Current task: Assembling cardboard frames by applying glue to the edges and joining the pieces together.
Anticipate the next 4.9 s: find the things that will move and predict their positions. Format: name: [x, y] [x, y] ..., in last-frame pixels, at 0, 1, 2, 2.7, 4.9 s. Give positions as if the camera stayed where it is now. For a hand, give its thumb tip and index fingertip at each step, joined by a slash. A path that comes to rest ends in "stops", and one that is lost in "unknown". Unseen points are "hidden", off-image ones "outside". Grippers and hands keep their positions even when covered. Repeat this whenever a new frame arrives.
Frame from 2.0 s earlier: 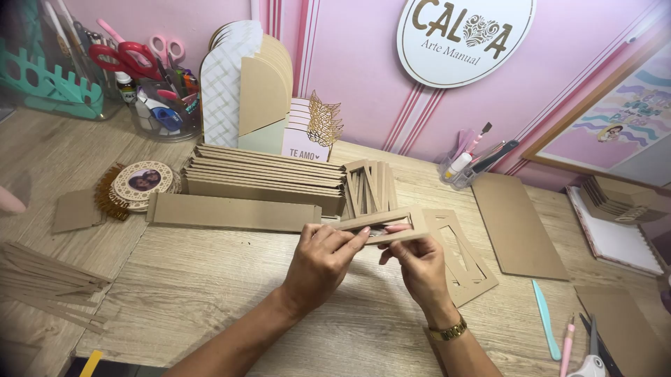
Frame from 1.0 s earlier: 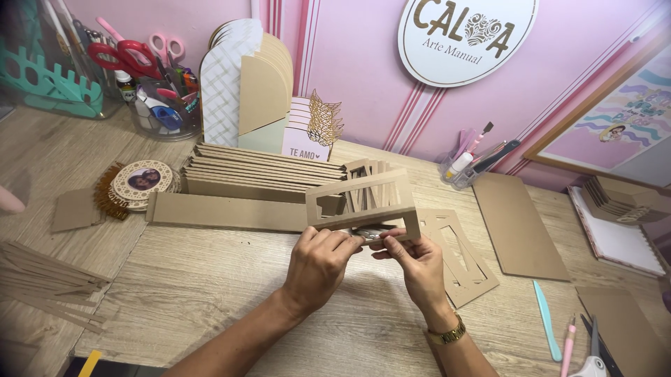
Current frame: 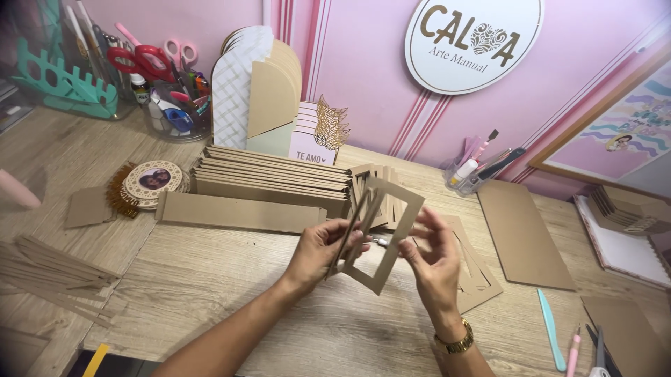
cardboard window frame assembly: [375, 235] [367, 252] [372, 256] [376, 321] [352, 290]
white glue bottle with yellow cap: [463, 173] [463, 173] [463, 173] [463, 173] [434, 171]
left hand: [359, 237]/[365, 224] [356, 232]/[369, 234] [356, 229]/[358, 230] [374, 266]/[374, 267] [338, 252]/[346, 240]
right hand: [401, 241]/[424, 207] [385, 240]/[373, 234] [389, 239]/[405, 232] [377, 261]/[377, 263] [431, 155]/[450, 154]

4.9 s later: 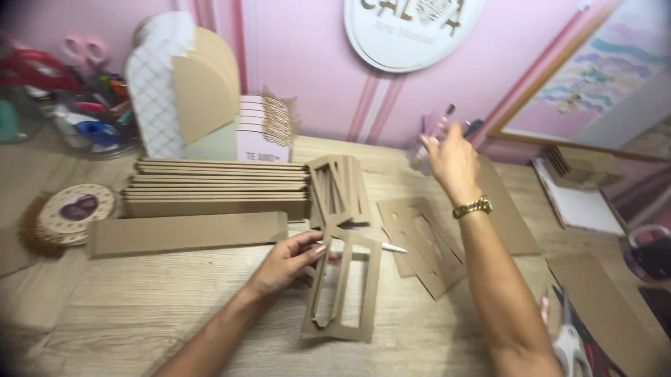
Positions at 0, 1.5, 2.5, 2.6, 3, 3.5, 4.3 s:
white glue bottle with yellow cap: [426, 151] [374, 241] [379, 243] [372, 246] [369, 242] [363, 247] [353, 263]
left hand: [325, 246]/[333, 231] [345, 227]/[357, 219] stops
right hand: [422, 133]/[443, 131] [375, 245]/[382, 233] [381, 248]/[390, 238] [378, 252]/[386, 239] [375, 247]/[380, 236] [373, 251]/[379, 240] [359, 272]/[363, 263]

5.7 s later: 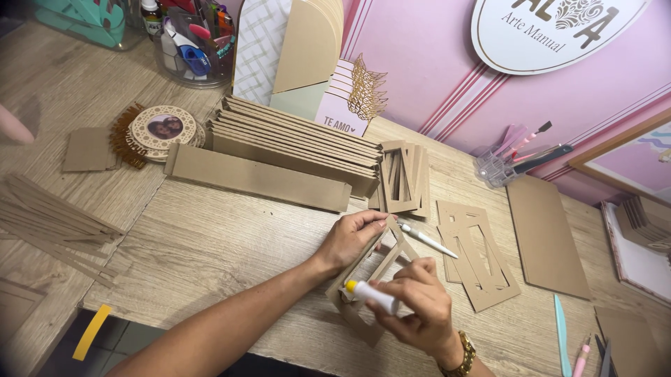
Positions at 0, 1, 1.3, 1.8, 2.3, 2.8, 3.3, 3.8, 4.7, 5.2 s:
white glue bottle with yellow cap: [371, 295] [373, 309] [372, 306] [400, 303] [385, 299] [396, 297] [376, 295] [376, 291] [378, 289] [389, 276]
right hand: [372, 302]/[377, 288] [365, 314]/[370, 296] [365, 313]/[371, 296] [392, 312]/[393, 298] [374, 305]/[381, 295] [389, 303]/[393, 294] [367, 300]/[376, 291] [367, 299]/[375, 289] [378, 294]/[380, 283] [388, 281]/[390, 270]

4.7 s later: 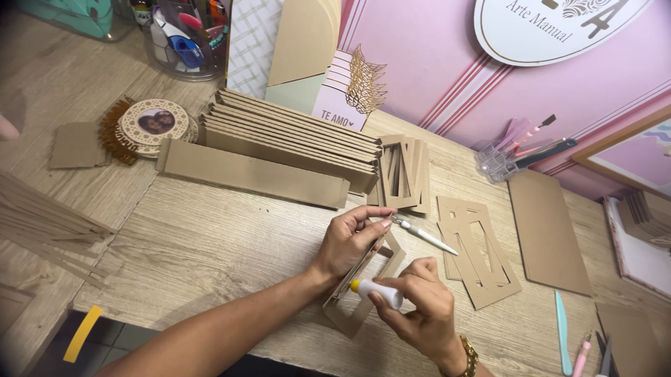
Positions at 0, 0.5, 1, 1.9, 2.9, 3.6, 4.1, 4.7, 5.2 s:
cardboard window frame assembly: [364, 279] [361, 281] [361, 283] [361, 286] [358, 278] [365, 247] [400, 241] [394, 244] [393, 245]
white glue bottle with yellow cap: [376, 292] [388, 278] [398, 269] [412, 256] [514, 154] [520, 163] stops
left hand: [387, 224]/[393, 212] [386, 224]/[394, 213] [389, 228]/[398, 216] [391, 230]/[402, 220] [384, 217]/[393, 208] [350, 183]/[363, 175] [399, 231]/[401, 211] [395, 237]/[400, 217] [395, 241]/[405, 219]
right hand: [376, 294]/[378, 283] [386, 281]/[389, 269] [397, 271]/[401, 261] [411, 258]/[415, 247] [508, 147]/[523, 151] [393, 252]/[392, 251] [424, 234]/[418, 225] [428, 235]/[410, 230] [431, 236]/[414, 229]

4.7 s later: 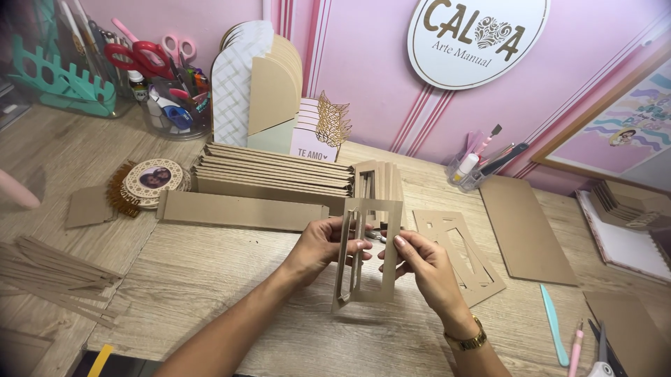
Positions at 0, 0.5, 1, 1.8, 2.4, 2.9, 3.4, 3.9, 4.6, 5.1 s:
cardboard window frame assembly: [368, 253] [368, 254] [369, 236] [374, 227] [387, 231] [389, 229] [386, 231] [386, 232] stops
left hand: [365, 245]/[371, 229] [366, 249]/[374, 230] [359, 235]/[359, 221] [366, 243]/[358, 235] [370, 264]/[363, 247] [368, 254]/[370, 229] [361, 234]/[357, 225] [364, 240]/[359, 230] [371, 255]/[367, 242] [368, 254]/[363, 242]
right hand: [397, 241]/[383, 240] [400, 242]/[386, 238] [416, 255]/[384, 227] [382, 260]/[383, 249] [394, 256]/[399, 246] [395, 256]/[401, 247] [391, 255]/[399, 241] [390, 260]/[400, 254] [386, 263]/[392, 253] [394, 263]/[400, 255]

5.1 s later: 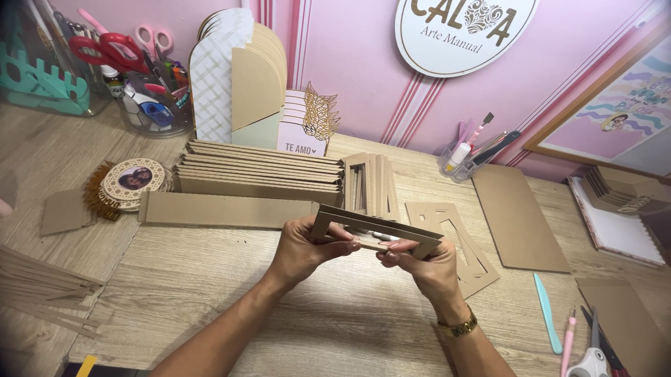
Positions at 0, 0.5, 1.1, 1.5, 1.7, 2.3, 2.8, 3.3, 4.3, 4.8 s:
left hand: [358, 249]/[353, 237] [354, 242]/[345, 227] [358, 241]/[349, 230] [353, 238]/[345, 225] [353, 236]/[343, 224] [352, 239]/[338, 202] [364, 247]/[349, 215] [357, 243]/[341, 211] [357, 242]/[346, 233] [365, 245]/[352, 236]
right hand: [385, 256]/[392, 248] [390, 250]/[395, 239] [392, 250]/[403, 241] [390, 249]/[398, 237] [390, 250]/[397, 239] [392, 248]/[404, 227] [375, 251]/[384, 236] [396, 243]/[405, 236] [394, 244]/[402, 237] [377, 249]/[383, 241]

